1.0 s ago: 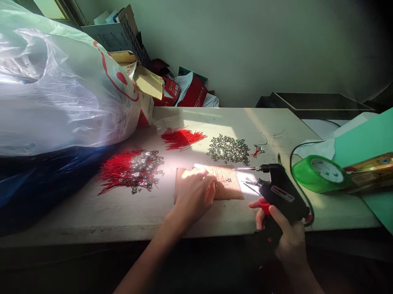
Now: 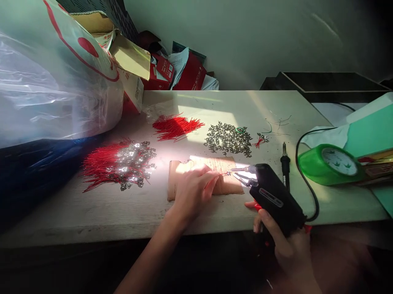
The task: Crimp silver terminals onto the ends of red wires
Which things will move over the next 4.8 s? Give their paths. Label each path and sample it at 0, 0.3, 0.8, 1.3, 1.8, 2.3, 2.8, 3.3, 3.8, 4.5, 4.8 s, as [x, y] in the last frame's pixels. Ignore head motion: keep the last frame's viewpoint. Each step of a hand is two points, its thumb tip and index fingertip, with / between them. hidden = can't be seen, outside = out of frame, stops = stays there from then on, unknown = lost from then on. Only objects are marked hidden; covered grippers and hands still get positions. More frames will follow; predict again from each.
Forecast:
right hand: [262, 209]/[252, 205] [261, 210]/[250, 208] [261, 210]/[251, 207] [258, 210]/[250, 210] [257, 210]/[250, 209] [257, 208]/[249, 209] [256, 210]/[250, 212] [255, 211]/[250, 213] [255, 212]/[252, 222] [255, 210]/[251, 217] [256, 211]/[251, 213]

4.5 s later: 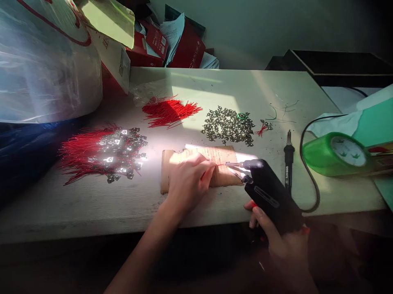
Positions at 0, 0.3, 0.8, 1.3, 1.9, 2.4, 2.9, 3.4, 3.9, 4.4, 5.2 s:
right hand: [255, 205]/[250, 210] [257, 206]/[250, 206] [255, 207]/[249, 205] [252, 211]/[247, 203] [252, 210]/[248, 203] [252, 210]/[248, 202] [252, 209]/[248, 203] [252, 209]/[248, 203] [252, 210]/[248, 203] [254, 208]/[249, 206] [252, 210]/[249, 209]

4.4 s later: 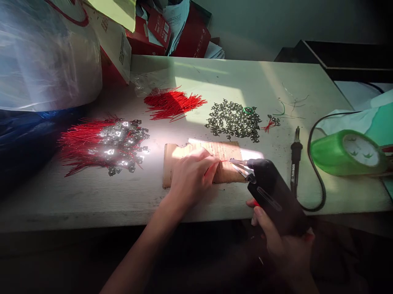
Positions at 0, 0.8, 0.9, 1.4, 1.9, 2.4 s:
black soldering gun with red trigger: [274, 198] [276, 199] [277, 199] [280, 198] [301, 194] [300, 194]
right hand: [258, 205]/[252, 203] [257, 207]/[253, 205] [258, 206]/[254, 206] [258, 205]/[253, 205] [279, 199]/[265, 195] [278, 197]/[264, 192]

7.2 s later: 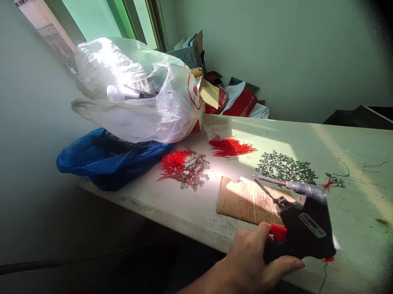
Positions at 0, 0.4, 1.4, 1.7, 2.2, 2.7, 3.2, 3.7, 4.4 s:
black soldering gun with red trigger: [304, 229] [305, 228] [310, 232] stops
slim black corded soldering iron: hidden outside [380, 220] stops
left hand: [309, 274]/[284, 240] [298, 259]/[286, 239] [301, 261]/[292, 242] [301, 262]/[293, 243] [301, 262]/[292, 241] stops

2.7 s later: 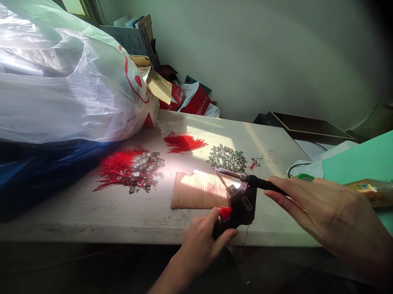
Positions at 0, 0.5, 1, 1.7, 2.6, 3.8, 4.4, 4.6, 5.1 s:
black soldering gun with red trigger: [239, 206] [240, 206] [240, 206] [240, 206] [240, 207] [253, 215] stops
slim black corded soldering iron: [267, 186] [268, 186] [268, 185] [267, 186] [264, 190] [274, 169] stops
left hand: [234, 231]/[229, 217] [234, 231]/[229, 216] [234, 231]/[229, 217] [234, 231]/[229, 216] [234, 231]/[229, 216] [240, 236]/[241, 224] [242, 239]/[242, 227] stops
right hand: [271, 197]/[272, 185] [273, 199]/[276, 188] [273, 197]/[275, 186] [274, 196]/[275, 184] [273, 205]/[275, 192] [271, 170]/[276, 174] [273, 169]/[280, 175] stops

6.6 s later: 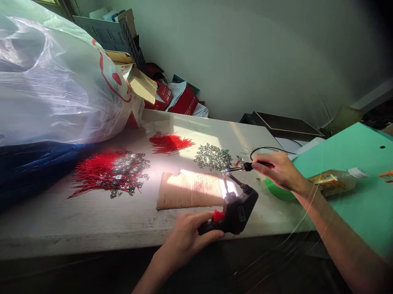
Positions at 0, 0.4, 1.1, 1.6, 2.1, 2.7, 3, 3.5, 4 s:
black soldering gun with red trigger: [237, 212] [237, 212] [237, 212] [236, 212] [236, 211] [235, 210] [235, 209] [234, 208] [256, 195]
slim black corded soldering iron: [254, 167] [254, 166] [254, 166] [253, 153] [252, 149] [246, 148] [246, 151] stops
left hand: [224, 234]/[224, 223] [225, 234]/[224, 222] [225, 234]/[224, 223] [225, 234]/[224, 223] [224, 234]/[225, 223] [224, 233]/[224, 222] [224, 232]/[224, 222] [224, 231]/[222, 221] [254, 218]/[246, 224]
right hand: [251, 163]/[259, 172] [251, 164]/[258, 172] [251, 164]/[258, 172] [255, 154]/[260, 162] [252, 154]/[254, 155] [246, 151]/[249, 151] [244, 154]/[248, 155] [282, 176]/[279, 176] [249, 256]/[250, 237]

